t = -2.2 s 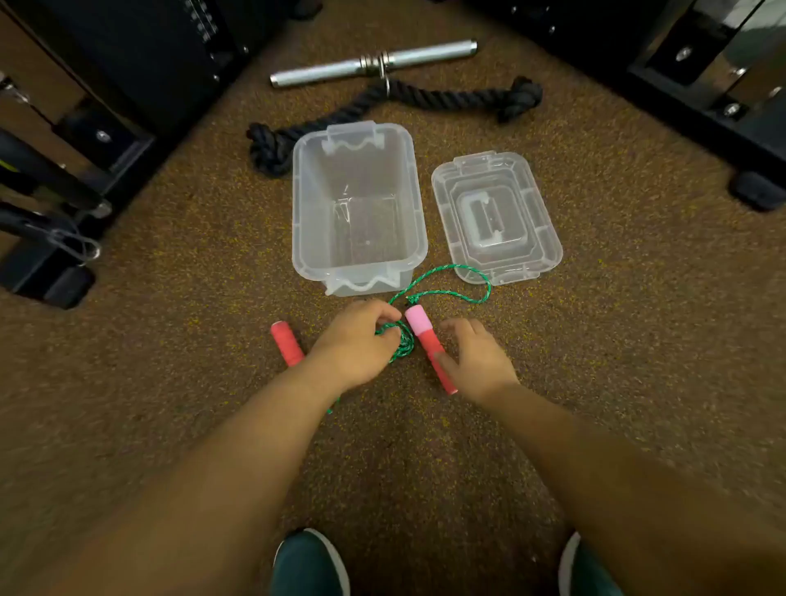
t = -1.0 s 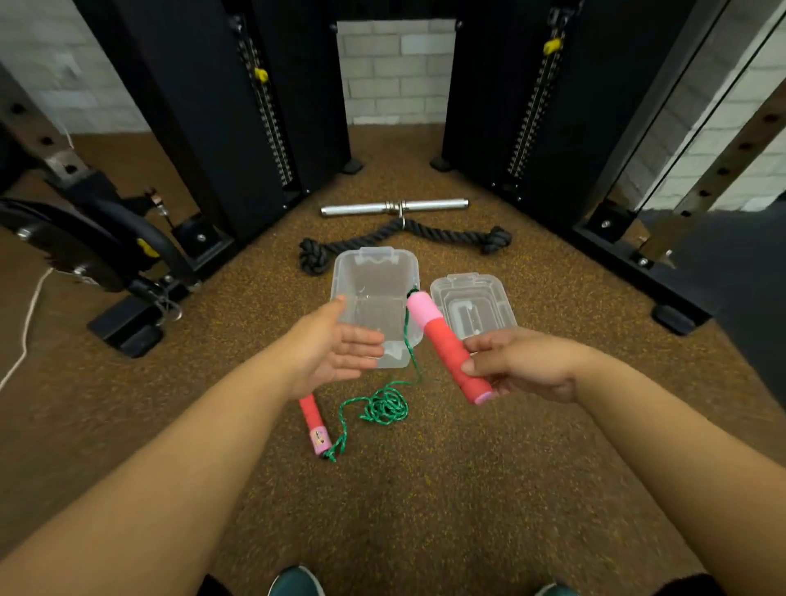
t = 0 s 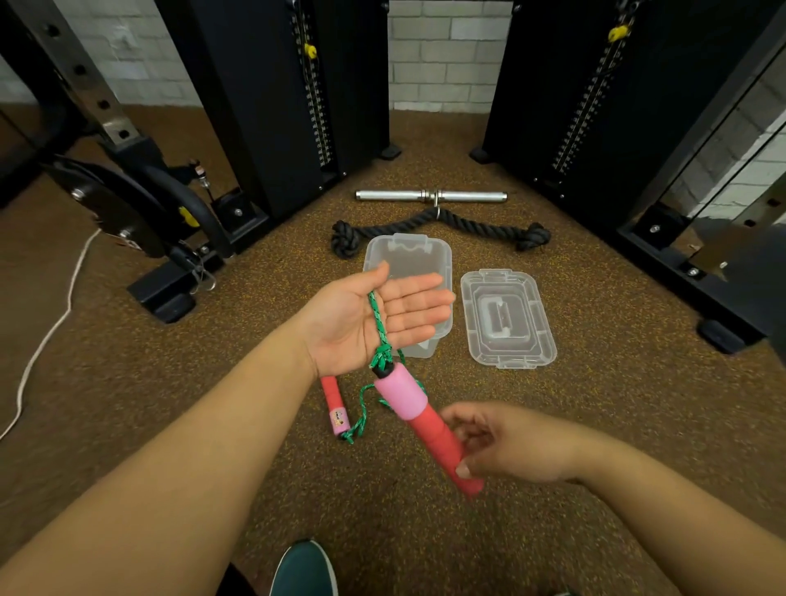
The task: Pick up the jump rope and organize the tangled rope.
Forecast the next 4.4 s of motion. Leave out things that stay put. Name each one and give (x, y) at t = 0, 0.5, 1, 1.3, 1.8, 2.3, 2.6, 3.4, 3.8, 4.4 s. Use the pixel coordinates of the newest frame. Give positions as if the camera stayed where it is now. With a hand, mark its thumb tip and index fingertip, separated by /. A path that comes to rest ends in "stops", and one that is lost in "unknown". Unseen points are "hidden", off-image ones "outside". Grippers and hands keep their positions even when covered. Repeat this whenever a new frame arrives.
green jump rope with red and pink handles: (383, 362) (394, 409) (388, 341) (380, 343) (381, 374) (397, 327) (392, 332) (402, 359) (399, 358) (412, 325)
left hand: (392, 268)/(444, 288) (451, 325)/(494, 382) (377, 262)/(414, 269) (378, 276)/(413, 285) (443, 305)/(423, 338) (390, 261)/(428, 263) (393, 262)/(404, 262) (434, 291)/(438, 321) (435, 278)/(437, 307) (427, 272)/(438, 302)
right hand: (457, 479)/(423, 434) (426, 371)/(403, 353) (439, 361)/(425, 370) (395, 375)/(415, 393) (466, 292)/(442, 303) (444, 344)/(426, 347) (413, 356)/(419, 382) (433, 324)/(420, 333) (438, 320)/(430, 336) (419, 336)/(415, 365)

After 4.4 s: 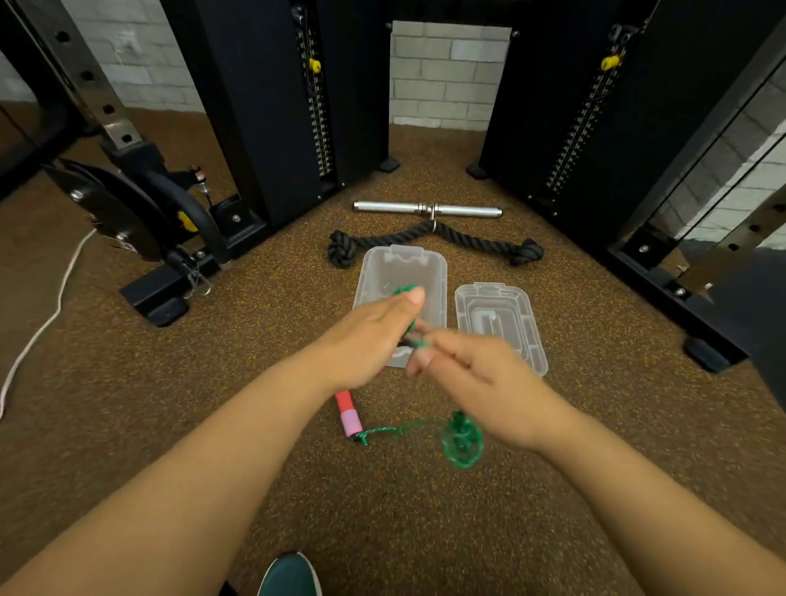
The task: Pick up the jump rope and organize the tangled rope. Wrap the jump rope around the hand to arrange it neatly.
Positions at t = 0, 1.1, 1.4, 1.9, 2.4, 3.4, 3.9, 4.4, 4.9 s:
green jump rope with red and pink handles: (409, 337) (393, 342) (400, 342) (400, 325) (421, 306) (400, 330) (389, 340) (405, 283) (394, 343)
left hand: (425, 286)/(435, 315) (421, 279)/(428, 309) (421, 270)/(440, 297) (405, 258)/(451, 304) (428, 310)/(443, 330) (410, 275)/(426, 304) (416, 270)/(451, 303) (418, 284)/(432, 309) (430, 287)/(431, 319)
right hand: (416, 348)/(411, 376) (443, 320)/(429, 333) (437, 323)/(423, 334) (407, 365)/(413, 385) (473, 296)/(459, 316) (486, 314)/(487, 308) (461, 309)/(443, 318) (423, 333)/(416, 346) (443, 298)/(415, 325)

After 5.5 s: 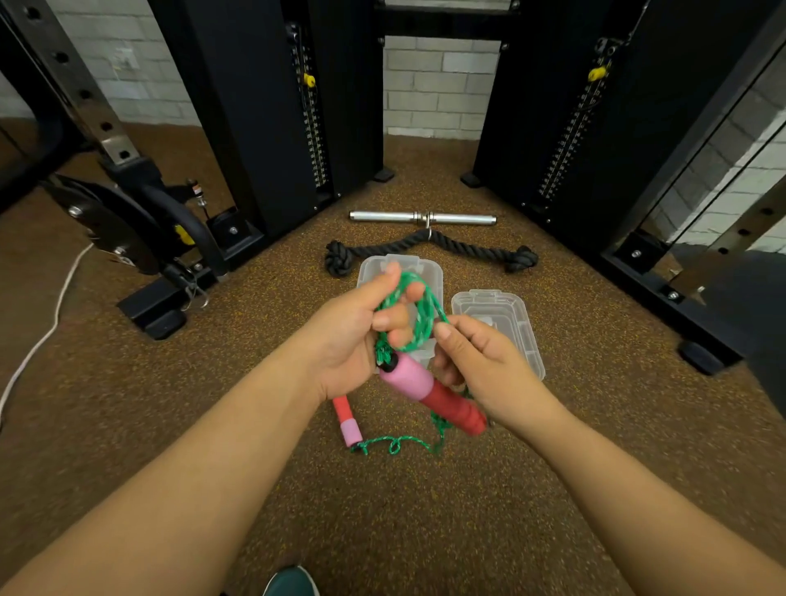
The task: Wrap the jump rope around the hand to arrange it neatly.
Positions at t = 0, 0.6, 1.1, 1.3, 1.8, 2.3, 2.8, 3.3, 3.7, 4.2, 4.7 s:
green jump rope with red and pink handles: (389, 348) (397, 340) (400, 332) (391, 315) (377, 300) (410, 330) (406, 337) (410, 330) (423, 316) (418, 312) (386, 293)
left hand: (401, 262)/(426, 295) (426, 298)/(424, 342) (395, 274)/(401, 306) (378, 254)/(387, 287) (357, 243)/(369, 274) (406, 272)/(411, 307) (398, 273)/(424, 292) (418, 301)/(435, 308) (437, 329)/(437, 347) (423, 312)/(425, 333) (380, 277)/(388, 297)
right hand: (435, 329)/(422, 343) (438, 312)/(435, 341) (457, 312)/(450, 345) (462, 327)/(434, 330) (449, 354)/(440, 344) (457, 320)/(442, 295) (450, 337)/(435, 351) (436, 333)/(431, 358) (481, 281)/(446, 330) (499, 287)/(478, 298) (462, 331)/(462, 323)

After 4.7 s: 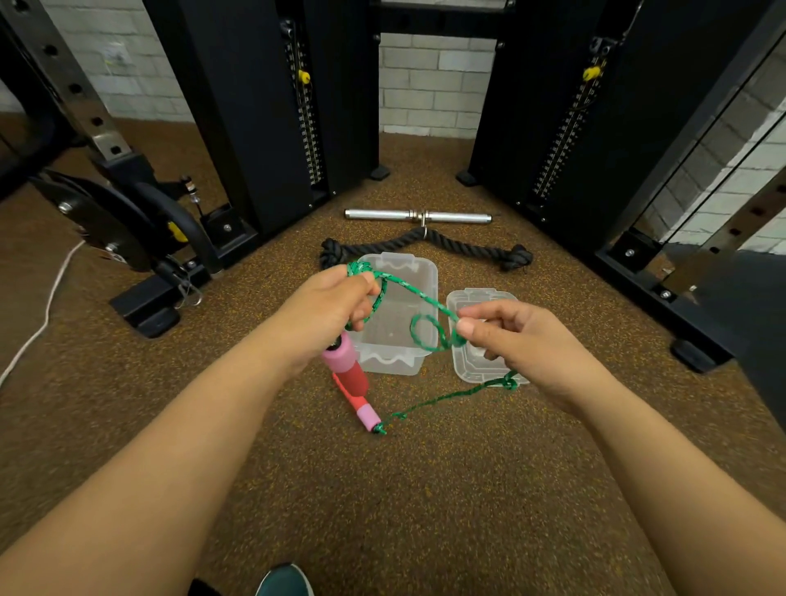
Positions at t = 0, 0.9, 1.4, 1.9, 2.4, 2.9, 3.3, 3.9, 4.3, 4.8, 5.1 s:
green jump rope with red and pink handles: (379, 290) (353, 280) (404, 309) (417, 327) (392, 310) (406, 308) (386, 292) (360, 279) (423, 341) (394, 308) (413, 334)
left hand: (373, 274)/(381, 294) (342, 266)/(353, 274) (395, 298)/(397, 311) (414, 306)/(419, 322) (387, 275)/(434, 294) (423, 319)/(426, 337) (377, 259)/(385, 282) (342, 237)/(357, 256) (428, 301)/(441, 327) (371, 239)/(438, 292) (398, 256)/(433, 361)
right hand: (455, 328)/(455, 321) (485, 325)/(486, 312) (464, 317)/(462, 286) (470, 297)/(453, 304) (396, 362)/(405, 374) (467, 300)/(449, 315) (481, 318)/(473, 323) (482, 355)/(474, 346) (433, 344)/(411, 323) (406, 360)/(426, 374) (449, 303)/(440, 329)

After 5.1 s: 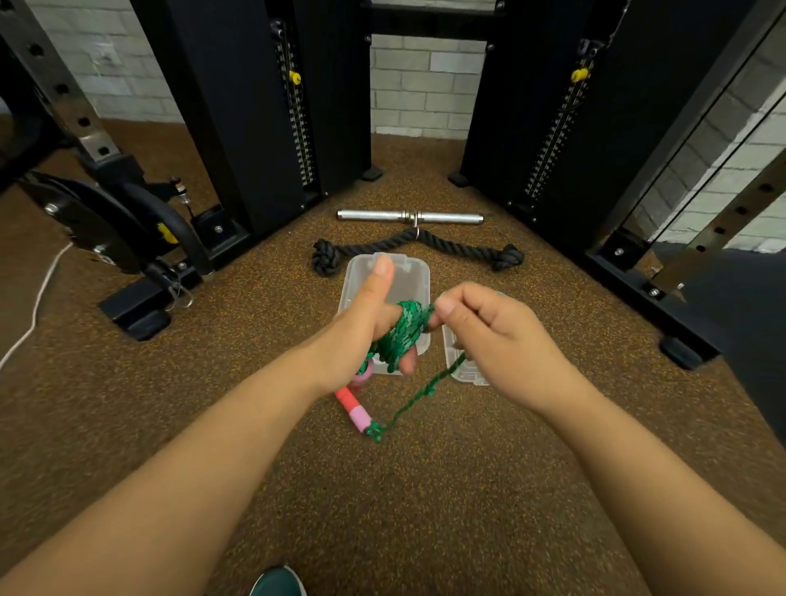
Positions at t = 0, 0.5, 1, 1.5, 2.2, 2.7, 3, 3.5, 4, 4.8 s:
green jump rope with red and pink handles: (402, 332) (406, 323) (386, 310) (399, 330) (402, 320) (424, 337) (421, 325) (396, 323) (398, 298) (415, 343)
left hand: (385, 255)/(423, 359) (404, 269)/(431, 298) (341, 239)/(430, 313) (424, 325)/(422, 341) (395, 353)/(415, 344) (412, 375)/(446, 353) (410, 368)/(450, 342) (411, 300)/(432, 297) (407, 314)/(392, 329) (433, 332)/(432, 330)
right hand: (437, 301)/(428, 326) (449, 307)/(440, 336) (391, 370)/(408, 385) (428, 339)/(423, 347) (443, 324)/(433, 301) (454, 302)/(447, 279) (445, 317)/(430, 317) (421, 339)/(412, 360) (391, 360)/(398, 371) (431, 313)/(403, 343)

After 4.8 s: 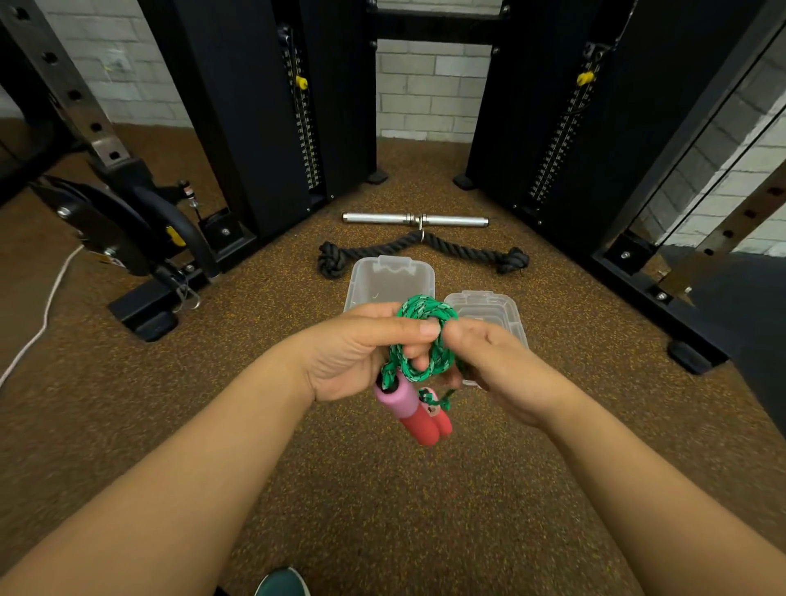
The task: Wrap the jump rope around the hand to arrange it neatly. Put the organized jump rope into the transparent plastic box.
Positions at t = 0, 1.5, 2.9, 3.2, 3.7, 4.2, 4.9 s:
green jump rope with red and pink handles: (420, 347) (380, 310) (411, 312) (386, 292) (415, 321) (430, 320) (431, 339)
left hand: (438, 335)/(437, 333) (366, 254)/(379, 252) (415, 270)/(427, 239) (387, 260)/(350, 232) (432, 309)/(402, 226) (458, 357)/(440, 261) (421, 361)/(450, 290)
right hand: (436, 316)/(408, 346) (402, 376)/(413, 387) (437, 310)/(413, 328) (407, 373)/(402, 368) (431, 318)/(416, 303) (440, 316)/(433, 290) (433, 366)/(408, 334)

